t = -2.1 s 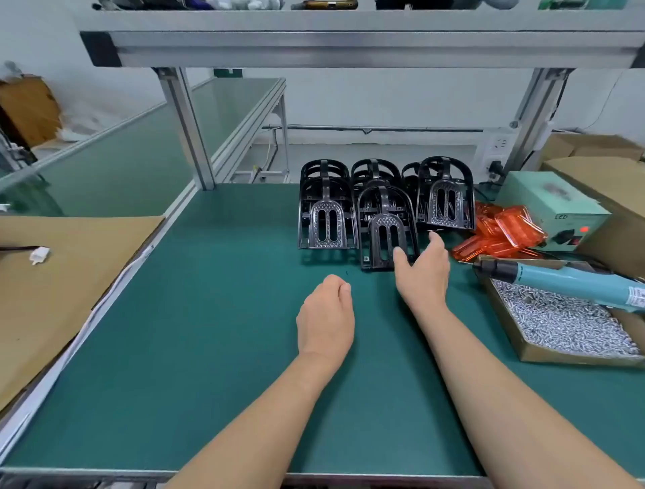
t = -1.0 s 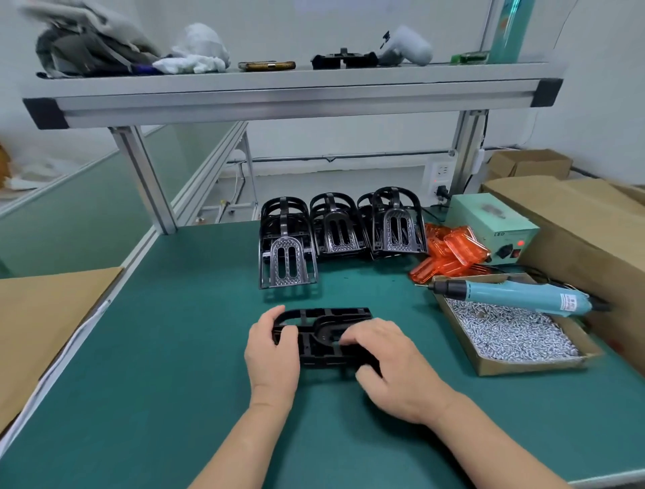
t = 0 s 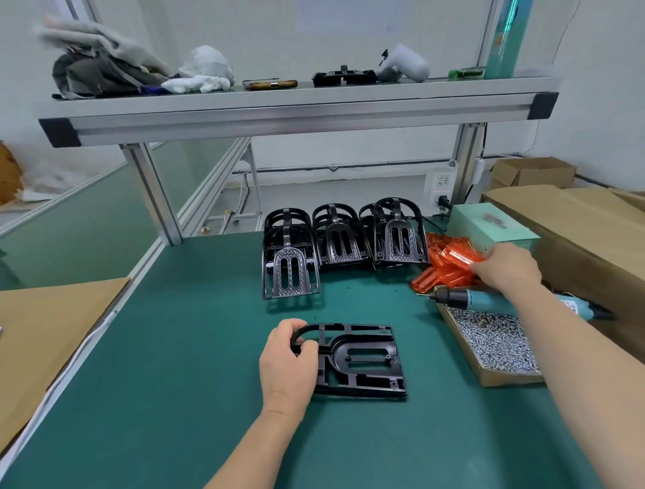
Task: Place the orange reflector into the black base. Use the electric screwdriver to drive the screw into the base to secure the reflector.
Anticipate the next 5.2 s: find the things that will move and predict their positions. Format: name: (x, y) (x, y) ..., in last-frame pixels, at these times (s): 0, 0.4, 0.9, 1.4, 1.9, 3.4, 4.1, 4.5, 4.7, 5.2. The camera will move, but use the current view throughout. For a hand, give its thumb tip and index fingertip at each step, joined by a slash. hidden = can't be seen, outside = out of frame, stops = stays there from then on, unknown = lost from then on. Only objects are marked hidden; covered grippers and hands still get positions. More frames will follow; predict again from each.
black plastic pedal base: (349, 360) (352, 363) (347, 364) (338, 368) (335, 367) (336, 368) (335, 369) (342, 374) (340, 383) (340, 390)
orange reflector: (462, 256) (459, 253) (389, 304) (363, 344) (357, 351) (358, 352) (358, 372) (364, 369) (365, 379) (362, 384)
left hand: (305, 343)/(311, 324) (303, 343)/(314, 330) (294, 345)/(308, 332) (283, 351)/(296, 335) (278, 352)/(292, 333) (287, 351)/(298, 335) (360, 354)/(365, 359) (356, 359)/(365, 365) (358, 367)/(365, 374) (384, 344)/(392, 338)
right hand: (472, 268)/(483, 271) (476, 252)/(481, 245) (405, 306)/(402, 288) (380, 343)/(377, 326) (375, 348)/(371, 332) (375, 348)/(371, 336) (370, 360)/(371, 363) (481, 332)/(475, 337) (484, 338)/(480, 344) (436, 311)/(433, 315)

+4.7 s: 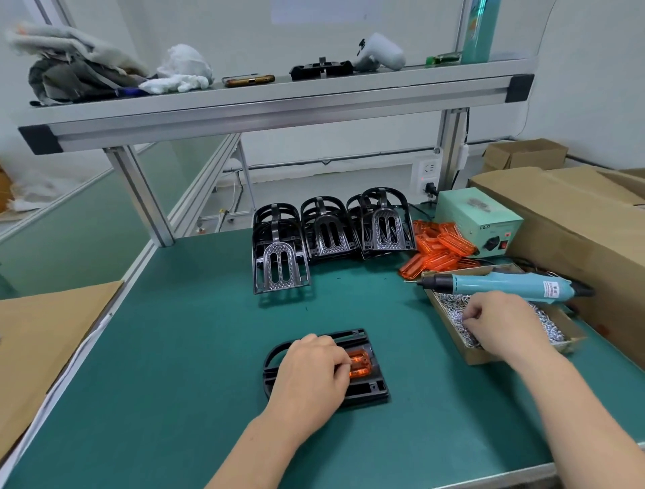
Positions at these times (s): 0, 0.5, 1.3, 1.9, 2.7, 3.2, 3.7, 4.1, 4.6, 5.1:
teal electric screwdriver: (501, 285) (501, 285) (501, 285) (506, 275) (449, 267) (438, 265) (427, 267) (428, 266) (439, 265) (425, 263)
small silver screw: hidden hidden hidden (338, 329) (361, 350) hidden hidden hidden hidden hidden
left hand: (347, 354)/(355, 361) (371, 330)/(378, 324) (352, 322)/(347, 321) (346, 342)/(332, 336) (356, 359)/(350, 367) (359, 357)/(347, 361) (343, 364)/(341, 365) (352, 355)/(344, 358) (362, 368)/(343, 346) (373, 397)/(341, 323)
right hand: (470, 319)/(466, 325) (420, 296)/(417, 299) (447, 290)/(439, 299) (495, 251)/(494, 264) (425, 237)/(434, 243) (409, 241)/(420, 255) (392, 248)/(404, 260) (396, 247)/(405, 256) (408, 246)/(420, 260) (391, 246)/(401, 254)

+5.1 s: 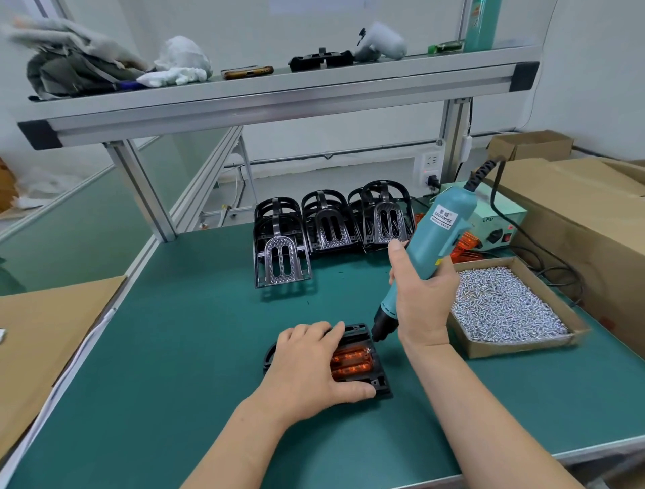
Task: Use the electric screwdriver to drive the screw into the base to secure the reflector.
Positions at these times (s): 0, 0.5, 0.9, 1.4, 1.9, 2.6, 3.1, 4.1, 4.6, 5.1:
teal electric screwdriver: (426, 255) (388, 256) (377, 252) (379, 257) (391, 265) (475, 251) (474, 259) (485, 281) stops
cardboard tray of screws: (506, 308) (506, 308) (506, 308) (506, 308) (506, 308) (506, 308) (506, 308) (509, 307) (507, 306) (501, 336)
right hand: (392, 238)/(402, 246) (356, 249)/(367, 258) (347, 254)/(360, 264) (352, 256)/(365, 268) (359, 259)/(371, 278) (470, 223)/(461, 239) (461, 240)/(463, 257) (458, 307)/(460, 315) (459, 315)/(454, 319) (448, 346)/(444, 347)

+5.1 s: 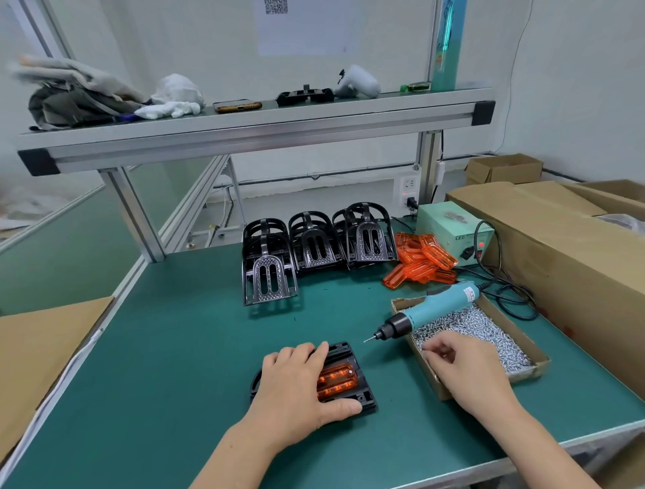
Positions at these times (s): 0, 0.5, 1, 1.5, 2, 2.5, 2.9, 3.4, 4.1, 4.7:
teal electric screwdriver: (432, 309) (432, 309) (432, 309) (427, 304) (432, 294) (411, 277) (408, 276) (402, 277) (370, 267) (323, 278)
small silver screw: hidden hidden (356, 337) (347, 341) (338, 345) (329, 348) (325, 342) (323, 342) (323, 352) hidden
left hand: (359, 403)/(326, 335) (351, 362)/(338, 333) (356, 346)/(359, 345) (326, 341)/(332, 342) (330, 344)/(336, 348) (321, 346)/(326, 347) (320, 346)/(325, 344) (319, 348)/(323, 345) (321, 356)/(318, 361) (324, 424)/(286, 344)
right hand: (427, 356)/(422, 357) (431, 326)/(436, 340) (357, 337)/(365, 332) (430, 302)/(434, 299) (413, 273)/(425, 279) (393, 254)/(406, 264) (390, 252)/(406, 262) (386, 252)/(403, 262) (359, 246)/(374, 254) (317, 263)/(328, 268)

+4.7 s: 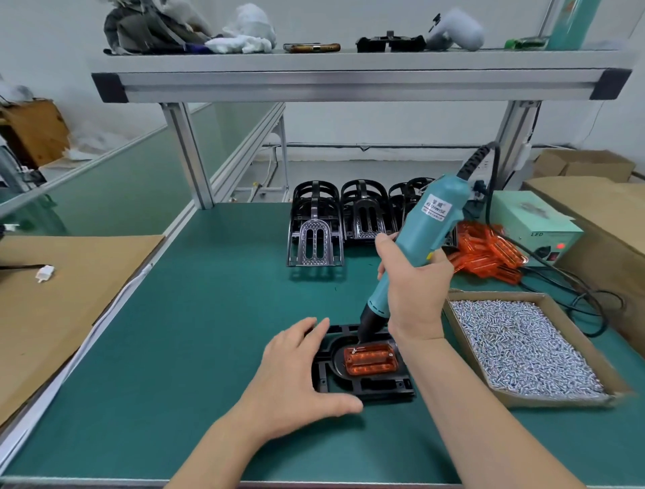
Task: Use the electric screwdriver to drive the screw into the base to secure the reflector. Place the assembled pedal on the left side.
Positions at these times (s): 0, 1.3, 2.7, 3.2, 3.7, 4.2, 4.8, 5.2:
black plastic pedal base: (353, 363) (354, 366) (352, 361) (351, 362) (337, 352) (314, 287) (238, 235) (216, 233)
orange reflector: (370, 359) (370, 359) (370, 359) (367, 358) (352, 339) (305, 264) (222, 228) (215, 223)
teal electric screwdriver: (416, 250) (310, 258) (590, 230) (488, 288) (479, 295) stops
left hand: (359, 402)/(326, 312) (359, 397)/(338, 337) (359, 396)/(331, 307) (362, 324)/(356, 303) (342, 321)/(330, 316) (296, 279)/(288, 288) (223, 244)/(227, 250) (202, 225)/(200, 229)
right hand: (379, 234)/(390, 242) (283, 275)/(307, 280) (596, 193)/(609, 214) (495, 260)/(496, 281) (491, 267)/(529, 276) (484, 266)/(508, 250) (322, 323)/(320, 302) (329, 323)/(324, 320)

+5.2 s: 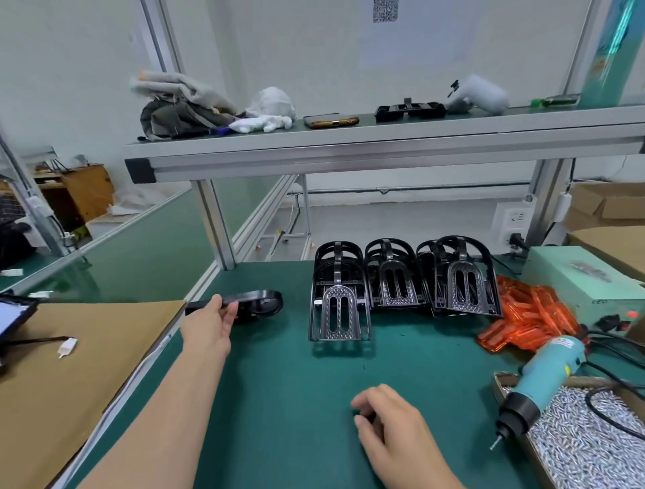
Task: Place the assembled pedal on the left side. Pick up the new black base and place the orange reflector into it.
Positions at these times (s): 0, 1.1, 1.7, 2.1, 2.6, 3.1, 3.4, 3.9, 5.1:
black plastic pedal base: (235, 305) (234, 281) stops
orange reflector: (234, 295) (223, 278) stops
black plastic pedal base: (339, 300) (339, 300) (339, 300) (328, 308) (339, 404) (333, 438) (345, 448) (371, 470) (373, 476)
left hand: (222, 296)/(219, 300) (252, 291)/(240, 281) (311, 283)/(306, 292) (300, 304)/(302, 302) (322, 399)/(333, 409) (277, 343)/(304, 358) (309, 379)/(317, 388) (332, 390)/(331, 412) (349, 407)/(351, 415)
right hand: (358, 417)/(352, 413) (358, 418)/(350, 409) (360, 412)/(353, 412) (367, 388)/(379, 359) (383, 391)/(390, 341) (385, 385)/(369, 370) (392, 392)/(378, 376) (517, 318)/(524, 303) (526, 318)/(524, 311)

